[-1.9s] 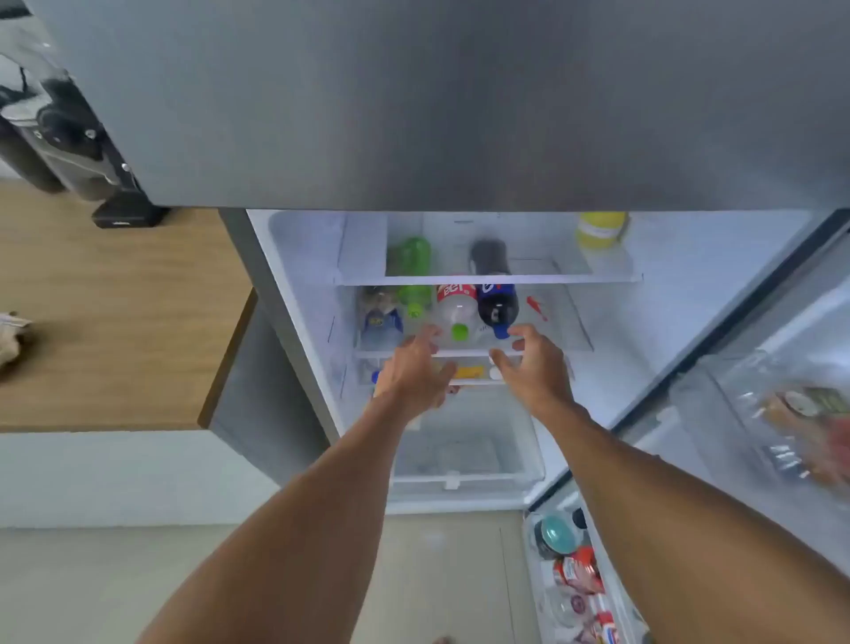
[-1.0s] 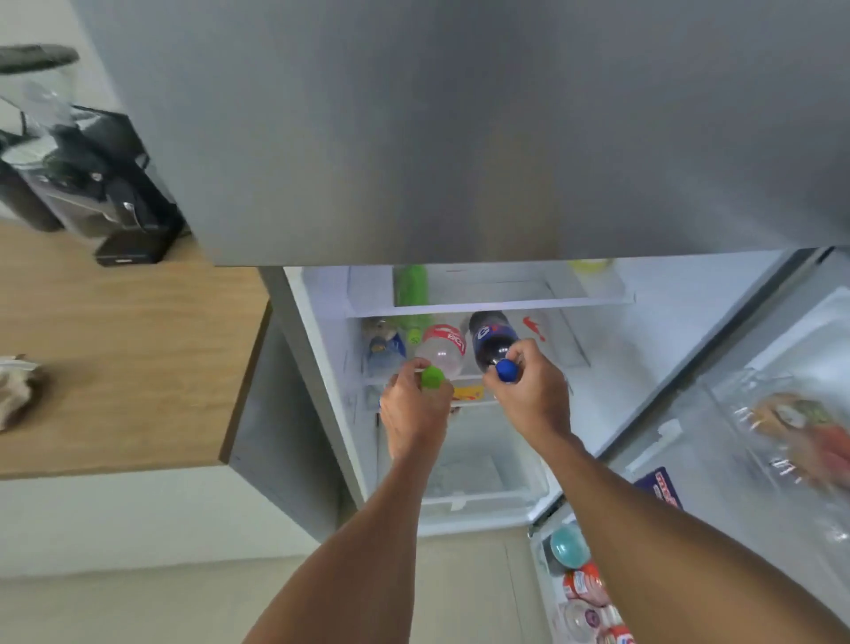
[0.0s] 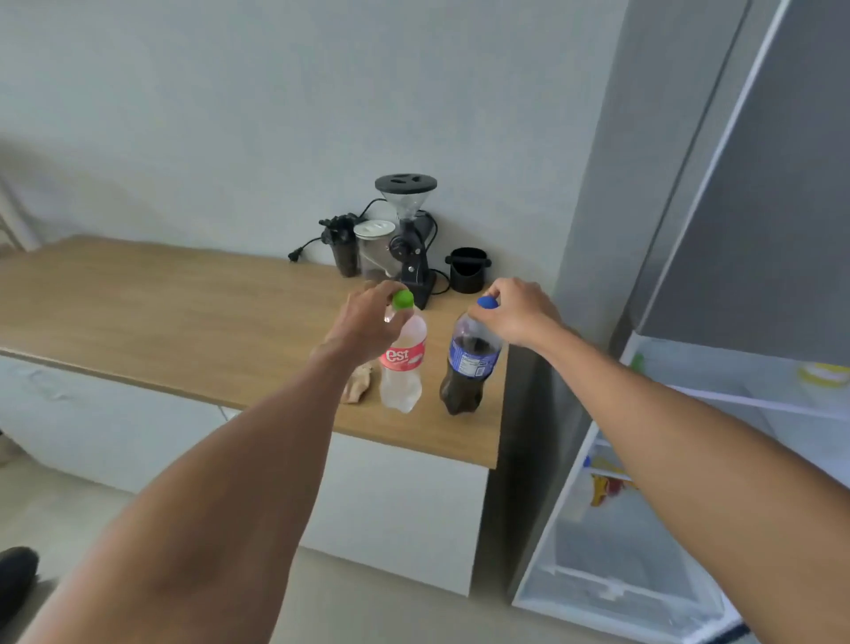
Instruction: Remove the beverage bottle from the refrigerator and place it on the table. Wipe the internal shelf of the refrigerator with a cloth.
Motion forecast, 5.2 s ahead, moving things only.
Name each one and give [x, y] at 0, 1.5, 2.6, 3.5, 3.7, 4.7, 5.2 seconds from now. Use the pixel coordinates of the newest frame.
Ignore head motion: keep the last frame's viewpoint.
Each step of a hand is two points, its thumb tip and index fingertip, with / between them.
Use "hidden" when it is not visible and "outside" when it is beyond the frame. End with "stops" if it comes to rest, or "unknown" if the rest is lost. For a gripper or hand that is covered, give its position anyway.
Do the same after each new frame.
clear soda bottle with red label and green cap: [402, 356] [408, 316] stops
dark cola bottle with blue label: [471, 359] [453, 322] stops
clear bottle with a little brown drink: [648, 402] [648, 402] [665, 416] [376, 439] [375, 381] [376, 363] [398, 365]
green tea bottle: [640, 377] [640, 377] [704, 421] [488, 407] [458, 386] [438, 374] [438, 374]
beige cloth: [356, 382] [356, 382] [356, 382] [356, 382] [356, 382] [356, 382] [333, 381]
left hand: [410, 309]/[404, 291] [679, 483]/[654, 460] [659, 435]/[644, 424] [392, 386]/[386, 369] [384, 340]/[378, 324] [347, 320]/[342, 305] [299, 369]/[303, 356]
right hand: [468, 311]/[485, 312] [747, 494]/[754, 483] [712, 440]/[726, 427] [488, 376]/[500, 366] [452, 353]/[466, 351] [378, 323]/[385, 314] [339, 382]/[347, 373]

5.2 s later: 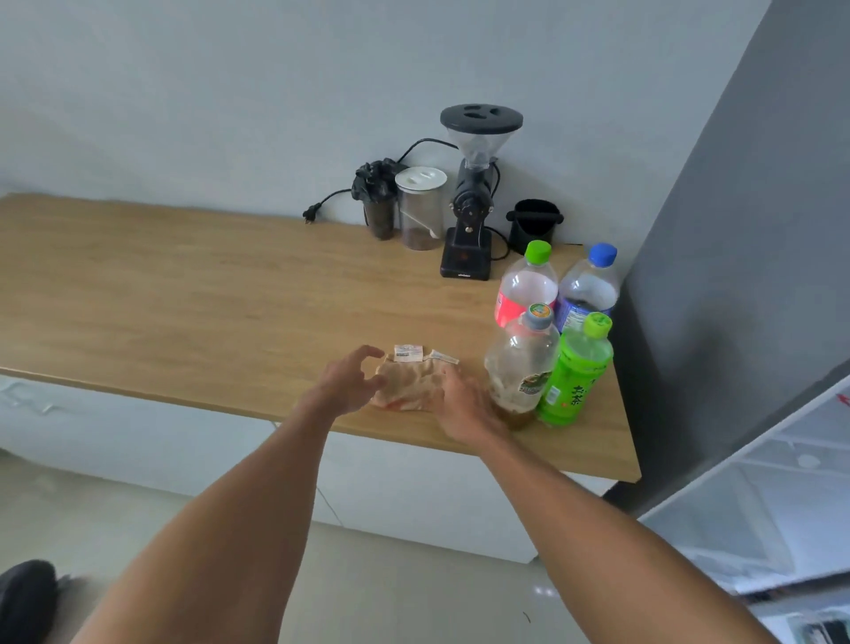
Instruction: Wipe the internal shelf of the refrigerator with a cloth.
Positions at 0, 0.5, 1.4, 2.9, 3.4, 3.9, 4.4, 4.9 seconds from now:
beige cloth: [409, 380] [406, 391] [794, 556] [834, 416] outside [826, 384] [843, 399] [839, 372]
left hand: [386, 378]/[383, 358] [390, 396]/[395, 383] outside/[833, 549] [774, 398]/[763, 385] [777, 398]/[764, 385] [768, 399]/[763, 382] stops
right hand: [439, 392]/[441, 377] [427, 392]/[423, 380] outside [835, 423]/outside [841, 403]/outside [816, 389]/[811, 381] [835, 404]/[823, 398] [828, 382]/[827, 373]

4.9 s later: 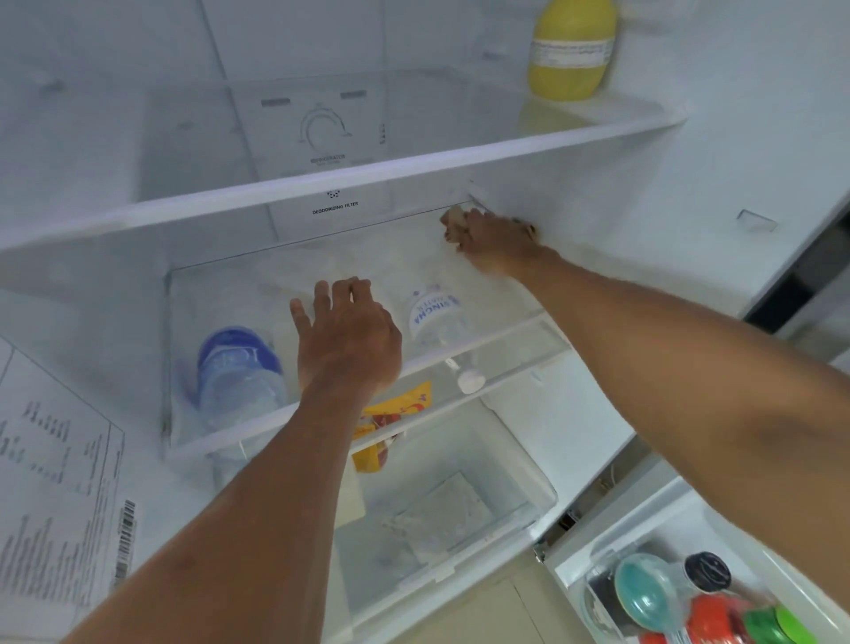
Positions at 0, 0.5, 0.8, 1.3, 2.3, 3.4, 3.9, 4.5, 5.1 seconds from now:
beige cloth: [481, 228] [459, 237] [475, 233] [439, 242] [482, 243] [359, 274] [396, 310] [474, 251] [385, 288]
left hand: [373, 308]/[361, 282] [375, 304]/[360, 276] [382, 326]/[344, 280] [376, 326]/[336, 277] [375, 326]/[337, 279] [289, 330]/[269, 297] [283, 332]/[268, 301] [276, 351]/[265, 353] [281, 364]/[259, 324]
right hand: [460, 244]/[461, 234] [434, 252]/[430, 237] [462, 246]/[449, 227] [431, 250]/[409, 233] [471, 247]/[450, 226] [338, 290]/[317, 278] [380, 324]/[349, 300] [462, 254]/[445, 228] [363, 309]/[326, 284]

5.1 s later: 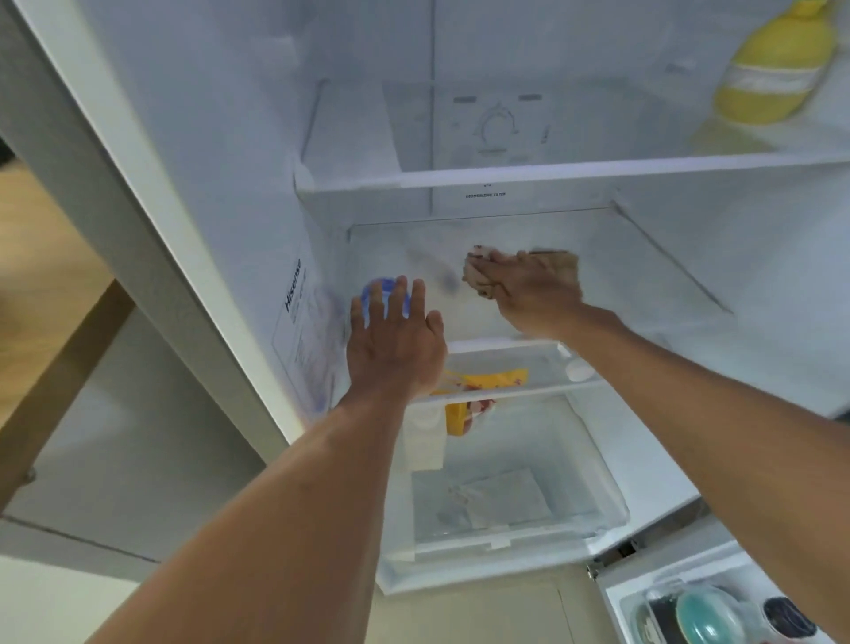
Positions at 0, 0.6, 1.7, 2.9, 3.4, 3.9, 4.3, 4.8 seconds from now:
beige cloth: [521, 272] [472, 255] [455, 250] [492, 294] [602, 286] [604, 253] [607, 251] [641, 254]
left hand: [429, 313]/[416, 279] [423, 316]/[401, 272] [420, 146]/[409, 127] [422, 139]/[413, 117] [441, 142]/[422, 140] [435, 128]/[423, 123] [505, 330]/[477, 304] [486, 317]/[455, 280]
right hand: [498, 285]/[471, 259] [449, 267]/[426, 255] [429, 260]/[417, 248] [469, 301]/[442, 278] [555, 286]/[535, 267] [556, 262]/[537, 249] [560, 267]/[539, 251] [599, 253]/[586, 236]

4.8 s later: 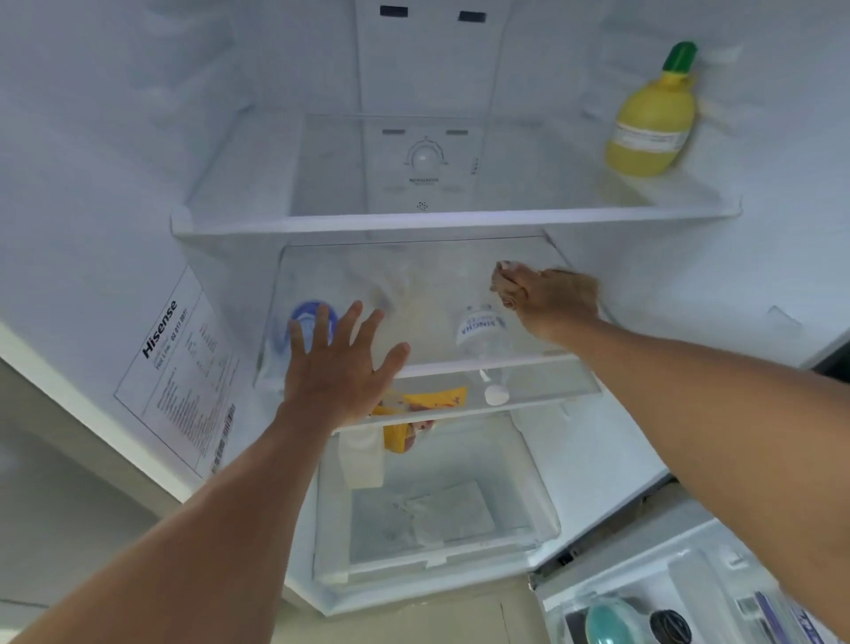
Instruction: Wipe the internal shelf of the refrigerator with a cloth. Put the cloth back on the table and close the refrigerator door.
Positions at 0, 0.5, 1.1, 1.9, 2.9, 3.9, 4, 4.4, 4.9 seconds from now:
beige cloth: [545, 288] [442, 298] [469, 298] hidden outside outside stops
lower refrigerator door: [704, 578] [704, 578] [704, 578] [704, 578] [704, 578] [704, 578] [704, 578] [704, 578] outside
left hand: [401, 345]/[378, 306] [392, 334]/[390, 308] [439, 299]/[427, 293] unknown
right hand: [519, 282]/[509, 264] [470, 280]/[452, 275] [500, 286]/[493, 274] unknown

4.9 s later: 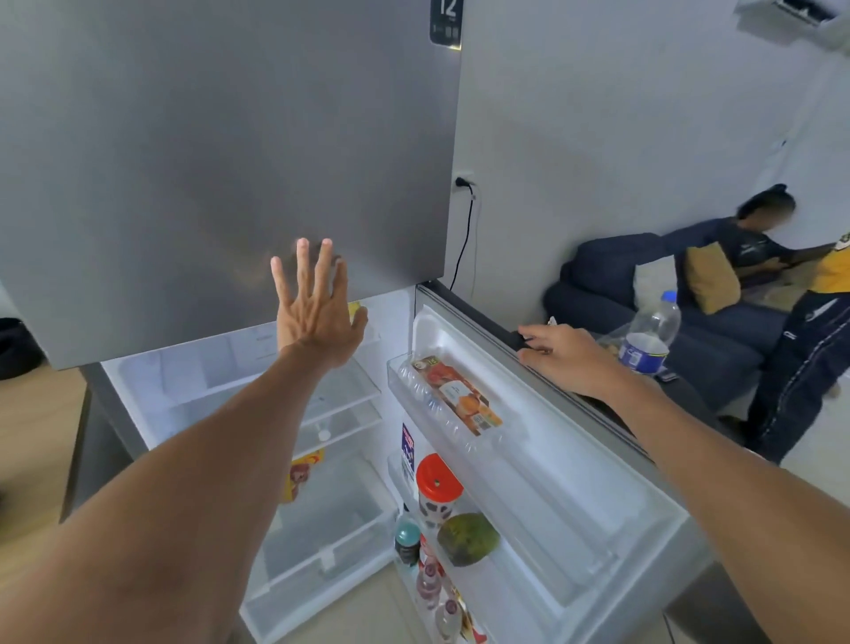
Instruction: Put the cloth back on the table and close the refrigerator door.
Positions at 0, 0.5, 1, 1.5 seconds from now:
lower refrigerator door: [525, 485] [444, 513] [342, 523] [311, 485]
left hand: [361, 308]/[331, 263] [248, 324]/[223, 268] [114, 363]/[93, 293] [38, 369]/[80, 298]
right hand: [522, 356]/[521, 333] [452, 362]/[447, 353] [337, 398]/[332, 381] [256, 391]/[263, 362]

